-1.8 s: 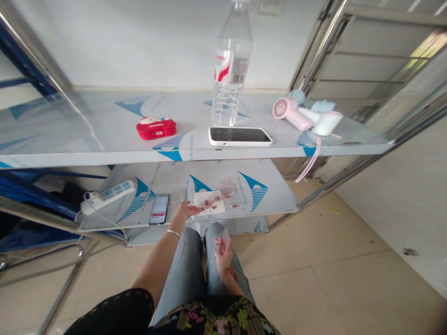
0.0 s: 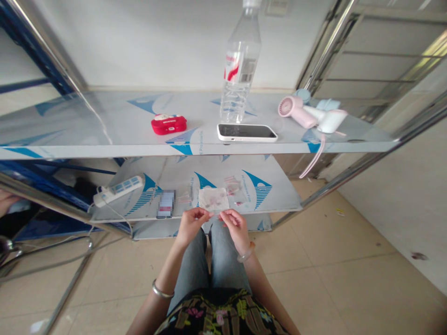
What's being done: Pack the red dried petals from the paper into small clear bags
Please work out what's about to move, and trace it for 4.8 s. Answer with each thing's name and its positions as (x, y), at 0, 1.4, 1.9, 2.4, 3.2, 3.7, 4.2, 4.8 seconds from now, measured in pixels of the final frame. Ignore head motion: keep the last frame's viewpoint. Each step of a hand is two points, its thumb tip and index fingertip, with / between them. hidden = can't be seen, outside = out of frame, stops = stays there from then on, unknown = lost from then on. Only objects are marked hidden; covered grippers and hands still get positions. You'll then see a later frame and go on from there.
small clear zip bag: (214, 205) (219, 200) (196, 203) (184, 188) (185, 193) stops
small clear zip bag: hidden hidden hidden hidden (240, 197) (237, 204) (233, 212) (218, 216)
pinch of red dried petals: hidden hidden hidden hidden hidden (212, 199) (215, 198) (213, 210)
left hand: (212, 214)/(210, 217) (220, 213)/(220, 218) (193, 208)/(194, 209) (180, 195)/(177, 191) (199, 209)/(201, 206) (213, 202)/(213, 200) (219, 201)/(216, 201) (218, 211)/(216, 211)
right hand: (222, 213)/(221, 217) (231, 207)/(229, 209) (203, 208)/(201, 212) (189, 195)/(190, 198) (239, 201)/(242, 197) unknown

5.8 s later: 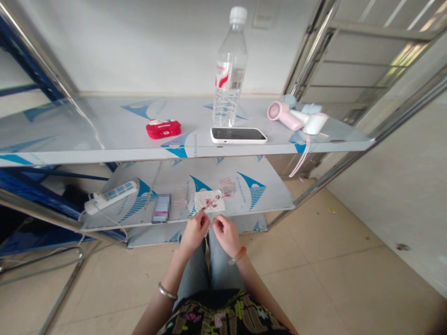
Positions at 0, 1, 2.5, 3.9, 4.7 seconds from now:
small clear zip bag: (211, 221) (211, 224) (225, 222) (226, 228) (222, 225)
left hand: (208, 219)/(207, 224) (210, 227)/(217, 224) (202, 219)/(203, 212) unknown
right hand: (215, 220)/(215, 228) (215, 217)/(213, 221) (219, 226)/(232, 217) stops

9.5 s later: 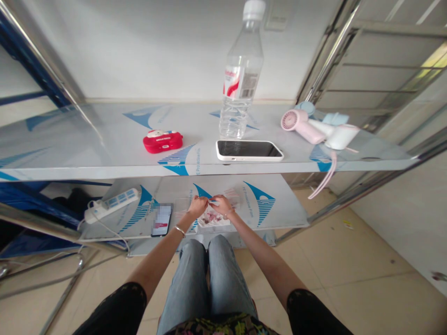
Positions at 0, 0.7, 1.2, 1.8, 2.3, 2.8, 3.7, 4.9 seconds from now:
small clear zip bag: (210, 210) (211, 208) (210, 211) (212, 213) (211, 218) stops
left hand: (207, 202)/(208, 204) (208, 201)/(210, 203) (204, 201)/(205, 201) (208, 215)/(206, 216) (208, 233)/(208, 235) (204, 240)/(205, 241) (204, 238)/(205, 240) (209, 236)/(212, 237)
right hand: (210, 204)/(209, 201) (212, 202)/(210, 200) (217, 203)/(215, 202) (215, 215)/(214, 215) (217, 220)/(215, 216) (221, 218)/(218, 216) (215, 235)/(214, 235) (210, 237)/(209, 237)

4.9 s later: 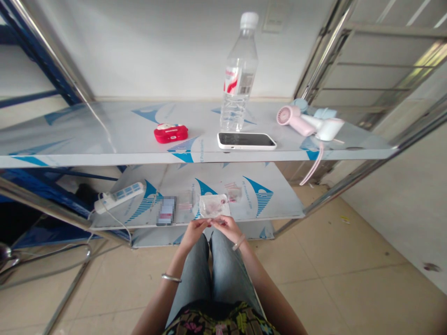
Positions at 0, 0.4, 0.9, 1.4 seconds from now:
small clear zip bag: (211, 207) (212, 206) (209, 205) (188, 205)
left hand: (211, 221)/(213, 223) (211, 219)/(213, 224) (202, 213)/(202, 218) (187, 205)/(186, 206)
right hand: (212, 222)/(211, 223) (211, 221)/(213, 224) (203, 215)/(211, 221) (215, 195)/(215, 197)

